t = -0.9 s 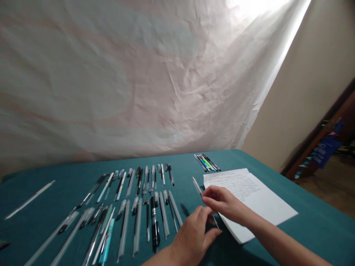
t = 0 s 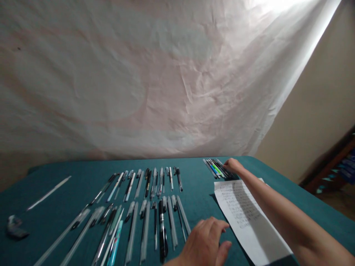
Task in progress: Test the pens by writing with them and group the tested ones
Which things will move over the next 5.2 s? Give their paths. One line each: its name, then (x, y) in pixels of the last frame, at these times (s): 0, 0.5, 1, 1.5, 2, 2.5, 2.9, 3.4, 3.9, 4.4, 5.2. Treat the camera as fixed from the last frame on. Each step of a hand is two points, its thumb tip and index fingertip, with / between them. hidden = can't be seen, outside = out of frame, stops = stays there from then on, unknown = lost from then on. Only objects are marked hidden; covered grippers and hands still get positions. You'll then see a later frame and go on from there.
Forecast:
clear pen barrel: (184, 215) (184, 215) (184, 217) (195, 208) (202, 194) (191, 196) (179, 189) (181, 191) (181, 189) (170, 176) (174, 180)
thin black ink refill: (182, 225) (182, 225) (182, 225) (188, 216) (194, 206) (199, 197) (213, 188) (212, 192) (197, 189) hidden hidden
left hand: (227, 249)/(229, 231) (233, 255)/(234, 238) outside (229, 252)/(232, 242) (199, 199)/(196, 200) (187, 191)/(188, 195) (171, 188)/(174, 190) (173, 189)/(176, 191) (175, 187)/(177, 189) (161, 177)/(164, 178) (165, 179)/(169, 181)
right hand: (223, 167)/(224, 169) (218, 166)/(217, 165) (182, 218)/(185, 211) (201, 210)/(198, 205) (202, 201)/(206, 208) (207, 203)/(205, 207) (217, 189)/(215, 193) (216, 192)/(213, 196) (210, 192)/(200, 183) (187, 216)/(175, 211) (184, 220)/(183, 225)

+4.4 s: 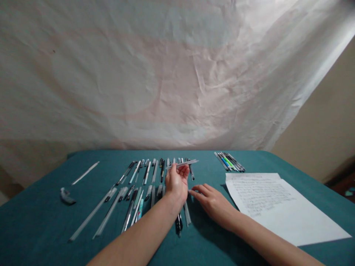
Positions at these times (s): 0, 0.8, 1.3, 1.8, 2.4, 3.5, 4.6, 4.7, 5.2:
clear pen barrel: (183, 164) (187, 168) (189, 170) (194, 173) (195, 173) stops
left hand: (175, 164)/(179, 165) (179, 166)/(183, 168) (183, 171)/(185, 171) (188, 171)/(191, 173) (188, 171)/(191, 172) (190, 171)/(192, 173) stops
right hand: (199, 199)/(188, 194) (196, 202)/(196, 207) (212, 179)/(210, 177) (217, 175)/(216, 173) (216, 175)/(214, 172) (217, 176)/(214, 174) (218, 177)/(215, 181) (219, 175)/(218, 185) (216, 179)/(216, 174)

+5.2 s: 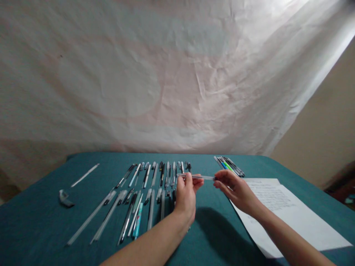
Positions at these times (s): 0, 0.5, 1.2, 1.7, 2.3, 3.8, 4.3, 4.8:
clear pen barrel: (197, 177) (199, 179) (198, 178) (198, 178) (199, 179) (233, 181) (292, 211) (293, 215)
small black pen end plug: (215, 179) (216, 181) (215, 180) (215, 179) (215, 181) (253, 183) (325, 220) (319, 215)
left hand: (191, 173)/(193, 176) (192, 175)/(195, 177) (192, 174)/(194, 177) (191, 175)/(194, 177) (192, 176)/(194, 178) (222, 193)/(226, 193) outside/(267, 241) outside/(266, 243)
right hand: (216, 183)/(216, 179) (218, 177)/(218, 190) (217, 182)/(217, 185) (218, 182)/(217, 183) (217, 180)/(217, 191) (234, 180)/(224, 180) (275, 207)/(268, 205) (271, 211)/(276, 219)

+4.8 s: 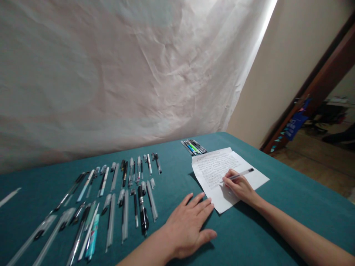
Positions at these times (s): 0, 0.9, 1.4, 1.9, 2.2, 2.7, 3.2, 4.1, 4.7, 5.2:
clear pen barrel: (237, 176) (236, 177) (238, 175) (195, 195) (154, 187) (176, 174) (191, 189) (193, 193) (188, 192) (187, 198)
clear pen cap: (153, 183) (153, 183) (153, 183) (153, 183) (152, 186) (169, 173) (178, 185) (169, 179) (170, 180) (171, 183)
small black pen end plug: (251, 170) (249, 171) (252, 169) (215, 207) (170, 198) (191, 185) (199, 190) (216, 201) (209, 200) (208, 207)
left hand: (219, 237)/(218, 206) (219, 239)/(218, 207) (218, 239)/(218, 207) (212, 232)/(210, 216) (208, 228)/(205, 220) (196, 208)/(200, 206) (176, 180)/(173, 177) (167, 178)/(166, 173) (171, 178)/(169, 175) (170, 180)/(168, 177)
right hand: (224, 178)/(227, 183) (224, 180)/(227, 184) (225, 177)/(229, 183) (184, 189)/(180, 189) (153, 191)/(148, 182) (170, 178)/(168, 169) (185, 189)/(180, 182) (185, 190)/(180, 186) (183, 192)/(178, 188) (182, 194)/(173, 187)

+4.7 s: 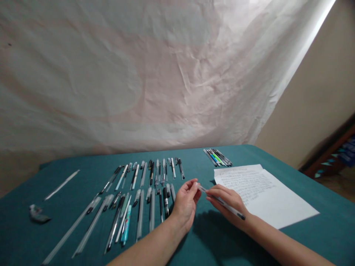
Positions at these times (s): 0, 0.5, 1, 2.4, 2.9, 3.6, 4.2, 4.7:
clear pen barrel: (221, 202) (221, 207) (221, 209) (224, 153) (227, 156) stops
clear pen cap: (197, 185) (199, 189) (200, 190) (215, 147) (219, 150) stops
small black pen end plug: (242, 216) (240, 224) (241, 225) hidden hidden hidden hidden hidden
clear pen with black grip: (181, 169) (181, 169) (181, 169) (181, 169) (181, 169) (181, 169) (185, 167) (193, 173)
left hand: (198, 184)/(197, 181) (198, 185)/(195, 182) (198, 185)/(196, 182) (196, 184)/(195, 184) (196, 186)/(195, 185) (195, 187)/(195, 186) (194, 187)/(194, 186) (196, 188)/(189, 181)
right hand: (211, 200)/(206, 195) (209, 203)/(202, 193) (209, 203)/(202, 194) (231, 157)/(231, 159) (231, 159)/(233, 160) (199, 158)/(200, 155) (187, 171)/(186, 164) (193, 178)/(191, 178)

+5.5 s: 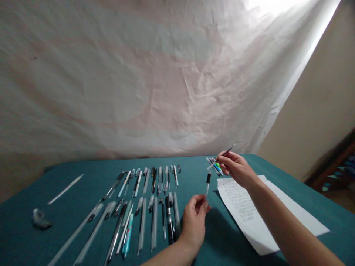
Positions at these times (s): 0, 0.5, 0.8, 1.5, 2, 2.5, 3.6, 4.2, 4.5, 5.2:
clear pen with black grip: (207, 188) (209, 189) (211, 191) (200, 189) (199, 187) (202, 186) (217, 190) stops
ink refill with clear end: (221, 157) (224, 157) (221, 160) (200, 171) (200, 170) (201, 171) hidden hidden hidden hidden
small pen tip cone: hidden hidden hidden hidden hidden (203, 169) (224, 174) (228, 177) (227, 178) (225, 179)
left hand: (209, 202)/(208, 197) (210, 203)/(209, 198) (210, 203)/(209, 200) (205, 201)/(204, 198) (204, 201)/(204, 198) (205, 200)/(204, 197) (212, 203)/(211, 200) stops
right hand: (220, 157)/(218, 158) (223, 157)/(220, 157) (218, 163)/(217, 163) (187, 175)/(185, 175) (181, 174)/(180, 175) (203, 173)/(202, 174) (227, 173)/(224, 174) (230, 178)/(226, 180) (230, 179)/(227, 179) (225, 178)/(226, 182)

